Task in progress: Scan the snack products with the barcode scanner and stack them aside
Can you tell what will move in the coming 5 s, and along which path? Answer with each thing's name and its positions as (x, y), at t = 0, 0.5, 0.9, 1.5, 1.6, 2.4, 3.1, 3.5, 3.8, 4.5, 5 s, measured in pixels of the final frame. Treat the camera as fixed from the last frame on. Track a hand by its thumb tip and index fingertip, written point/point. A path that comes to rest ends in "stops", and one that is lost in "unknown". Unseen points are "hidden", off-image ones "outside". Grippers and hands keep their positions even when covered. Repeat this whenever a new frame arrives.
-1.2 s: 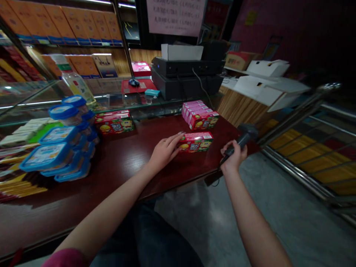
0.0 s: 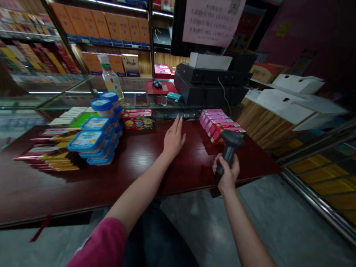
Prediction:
black handheld barcode scanner: (230, 148) (172, 134) (169, 136) (173, 137) (174, 135) (280, 160) (272, 151) (177, 128) (164, 126) (168, 126) (169, 124)
red snack box: (138, 122) (142, 121) (150, 123) (156, 126) (157, 124) (224, 151) (237, 143) stops
red snack box: (137, 113) (137, 113) (137, 113) (137, 113) (137, 113) (137, 113) (137, 113) (137, 113) (137, 113) (140, 116) (146, 118)
left hand: (184, 134)/(183, 118) (136, 129)/(132, 114) (141, 131)/(142, 120) (143, 131)/(146, 121) (145, 131)/(146, 120) (214, 154)/(220, 146) (215, 144)/(219, 128) (141, 128)/(142, 112) (138, 128)/(131, 112) (144, 127)/(132, 112) (141, 123)/(127, 115)
right hand: (218, 155)/(224, 154) (168, 144)/(173, 141) (166, 146)/(171, 145) (169, 145)/(173, 141) (170, 144)/(173, 139) (273, 154)/(274, 155) (251, 152)/(266, 150) (171, 139)/(179, 130) (159, 137)/(164, 131) (164, 134)/(166, 132) (165, 134)/(167, 132)

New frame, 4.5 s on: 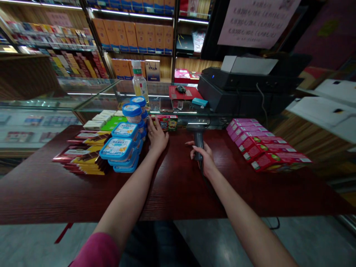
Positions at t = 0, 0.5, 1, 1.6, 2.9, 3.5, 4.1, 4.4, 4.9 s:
black handheld barcode scanner: (198, 136) (199, 134) (210, 137) (209, 146) outside (267, 170) (176, 159) (188, 160) (205, 156)
red snack box: (165, 122) (170, 124) (178, 129) (179, 133) (333, 190) (334, 194) hidden hidden hidden
small tub with blue rectangular lid: (117, 150) (117, 150) (117, 150) (117, 150) (117, 150) (117, 150) (117, 150) (119, 151) (167, 137)
left hand: (167, 133)/(157, 117) (164, 129)/(151, 120) (172, 135)/(166, 128) (169, 139)/(169, 130) (278, 183)/(296, 171) (221, 157)/(230, 140) (128, 159)/(104, 143) (129, 162)/(111, 149) (155, 135)/(170, 133)
right hand: (193, 145)/(194, 143) (194, 145)/(195, 143) (207, 145)/(205, 144) (206, 157)/(205, 155) (354, 218)/outside (257, 184)/(258, 178) (176, 171)/(174, 166) (186, 168)/(184, 166) (205, 164)/(201, 162)

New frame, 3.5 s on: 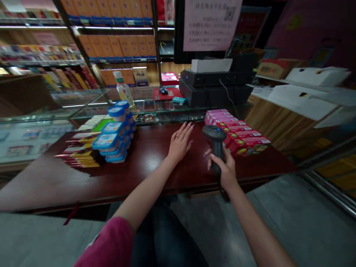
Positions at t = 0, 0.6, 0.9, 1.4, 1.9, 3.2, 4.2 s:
black handheld barcode scanner: (216, 142) (152, 144) (162, 144) (176, 140) (174, 140) (212, 141) (212, 141)
small tub with blue rectangular lid: (106, 143) (106, 143) (107, 142) (149, 131) (153, 131) (191, 130) (200, 119)
left hand: (192, 141)/(195, 126) (115, 149)/(94, 137) (115, 150)/(100, 141) (139, 131)/(152, 128) (144, 130)/(153, 130) (190, 136)/(192, 131) (182, 140)/(185, 131)
right hand: (210, 153)/(212, 150) (152, 152)/(153, 151) (161, 151)/(161, 150) (176, 146)/(175, 146) (174, 149)/(172, 148) (210, 149)/(211, 146) (208, 148)/(208, 146)

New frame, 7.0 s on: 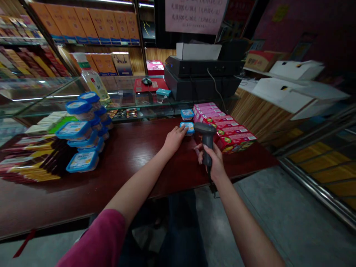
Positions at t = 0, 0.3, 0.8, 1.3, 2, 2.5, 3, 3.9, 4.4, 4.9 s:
black handheld barcode scanner: (207, 139) (207, 138) (194, 143) (136, 154) (152, 150) (149, 148) (149, 143) (141, 146) (177, 142) (204, 140)
small tub with blue rectangular lid: (83, 162) (83, 162) (83, 162) (85, 161) (124, 196) (123, 150) (125, 139) (120, 140) (139, 150) (169, 121)
left hand: (183, 135)/(190, 129) (188, 128)/(193, 123) (162, 144)/(167, 129) (100, 165)/(78, 152) (129, 199)/(132, 169) (129, 153)/(120, 144) (131, 142)/(121, 129) (113, 134)/(113, 130) (138, 158)/(143, 148) (167, 127)/(171, 120)
right hand: (203, 146)/(203, 141) (203, 145)/(203, 142) (193, 148)/(189, 146) (140, 160)/(138, 160) (151, 156)/(152, 157) (149, 153)/(149, 154) (148, 148)/(149, 149) (141, 156)/(141, 152) (174, 151)/(178, 149) (201, 147)/(202, 147)

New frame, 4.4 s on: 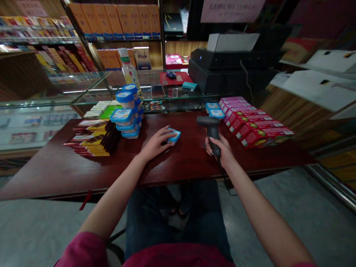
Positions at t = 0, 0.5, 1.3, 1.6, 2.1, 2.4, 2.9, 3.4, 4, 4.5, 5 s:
black handheld barcode scanner: (211, 131) (237, 131) (236, 130) (237, 130) (239, 131) (239, 132) (188, 123) (168, 126) (189, 120) (188, 119) (209, 120)
small tub with blue rectangular lid: (174, 136) (199, 113) (217, 103) stops
small tub with blue rectangular lid: (122, 116) (122, 116) (122, 116) (122, 116) (122, 116) (122, 116) (122, 116) (124, 116) (162, 117) (164, 117) (182, 135)
left hand: (172, 144)/(176, 135) (198, 118)/(202, 112) (214, 108)/(221, 100) (214, 107)/(220, 101) (213, 107)/(219, 101) (213, 107)/(220, 100) (156, 131)/(159, 120) (131, 120)/(117, 111) (155, 115)/(161, 116) (158, 116)/(162, 116) (180, 142)/(182, 129)
right hand: (209, 139)/(211, 137) (234, 137)/(234, 137) (235, 136)/(234, 137) (234, 136)/(233, 137) (237, 135)/(235, 137) (236, 136)/(235, 136) (190, 128)/(185, 129) (175, 133)/(168, 132) (193, 126)/(185, 125) (192, 123)/(186, 123) (211, 126)/(206, 124)

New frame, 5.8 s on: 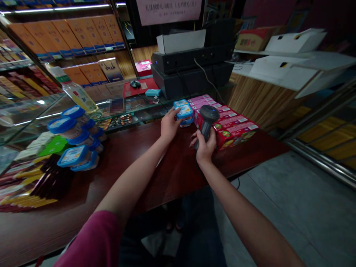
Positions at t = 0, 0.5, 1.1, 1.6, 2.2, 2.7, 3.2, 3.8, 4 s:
black handheld barcode scanner: (207, 123) (208, 122) (179, 131) (113, 151) (119, 155) (121, 155) (182, 130) (198, 128) (199, 126)
small tub with blue rectangular lid: (73, 157) (73, 157) (73, 157) (75, 159) (95, 156) (101, 154) (129, 142) (179, 95) (181, 98)
left hand: (182, 120)/(182, 111) (184, 121)/(185, 113) (134, 151)/(131, 137) (86, 159)/(66, 155) (81, 155)/(100, 151) (92, 155)/(102, 153) (127, 141)/(128, 138) (181, 99)/(183, 92) (180, 103)/(184, 96)
right hand: (197, 130)/(203, 126) (198, 130)/(204, 125) (176, 141)/(179, 139) (116, 162)/(117, 156) (123, 167)/(119, 164) (125, 164)/(126, 165) (178, 141)/(181, 138) (191, 135)/(196, 133) (192, 134)/(197, 132)

